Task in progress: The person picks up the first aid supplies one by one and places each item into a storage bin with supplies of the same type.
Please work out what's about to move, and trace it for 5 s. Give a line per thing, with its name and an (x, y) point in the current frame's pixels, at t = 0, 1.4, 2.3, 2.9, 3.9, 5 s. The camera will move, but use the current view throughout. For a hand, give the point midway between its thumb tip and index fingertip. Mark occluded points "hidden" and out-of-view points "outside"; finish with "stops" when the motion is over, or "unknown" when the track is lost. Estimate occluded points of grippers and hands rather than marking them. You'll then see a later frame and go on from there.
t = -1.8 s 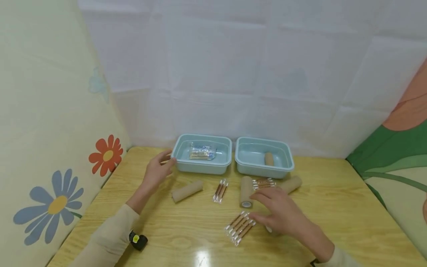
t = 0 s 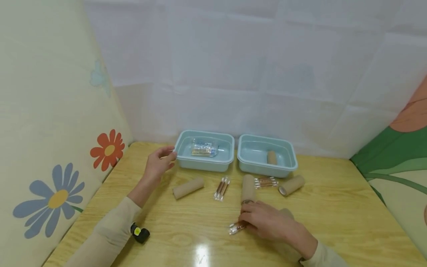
strip of wrapped brown iodine swabs: (240, 225) (239, 211) (242, 200) (239, 189) (224, 166) (213, 153)
right hand: (228, 224) (226, 211) (228, 201) (225, 190) (212, 167) (203, 153)

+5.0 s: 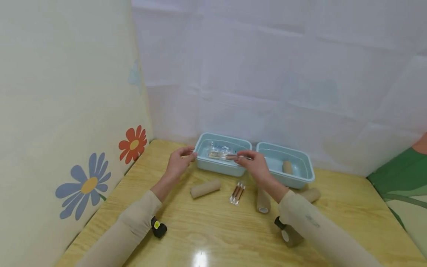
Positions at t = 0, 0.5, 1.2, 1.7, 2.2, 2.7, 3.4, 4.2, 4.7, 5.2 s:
right hand: (223, 156) (221, 155) (223, 153) (231, 156) (238, 164) (245, 172) (256, 183) (263, 192) stops

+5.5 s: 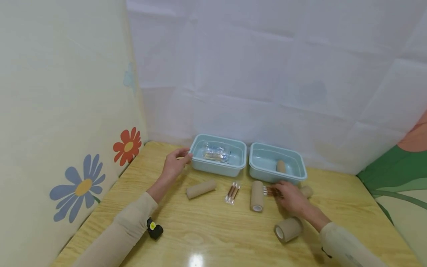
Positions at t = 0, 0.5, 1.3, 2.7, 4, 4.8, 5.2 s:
strip of wrapped brown iodine swabs: (270, 191) (270, 192) (270, 191) (271, 191) (273, 185) (260, 178) (257, 175)
right hand: (259, 191) (260, 192) (261, 191) (262, 194) (265, 188) (253, 177) (248, 175)

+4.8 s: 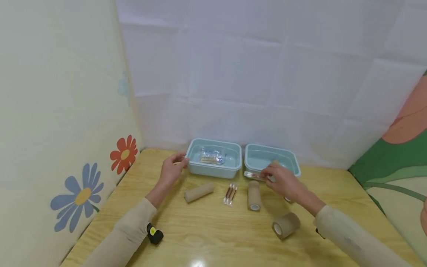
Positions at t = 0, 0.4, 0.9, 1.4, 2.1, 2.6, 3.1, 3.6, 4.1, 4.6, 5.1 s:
strip of wrapped brown iodine swabs: (256, 177) (252, 174) (247, 169) (241, 166) (224, 161) (219, 161) hidden hidden hidden hidden hidden
right hand: (249, 177) (245, 175) (239, 170) (231, 167) (217, 162) (211, 163) (210, 163) (216, 165) (217, 178) (216, 191) (217, 193)

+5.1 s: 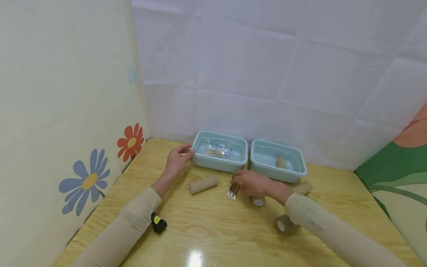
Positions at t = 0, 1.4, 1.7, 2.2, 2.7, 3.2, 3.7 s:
pack of three brown iodine swabs: (234, 188) (230, 189) (231, 187) (233, 188) (235, 183) (237, 169) (238, 153)
right hand: (221, 186) (224, 185) (226, 186) (228, 185) (229, 179) (231, 167) (231, 153)

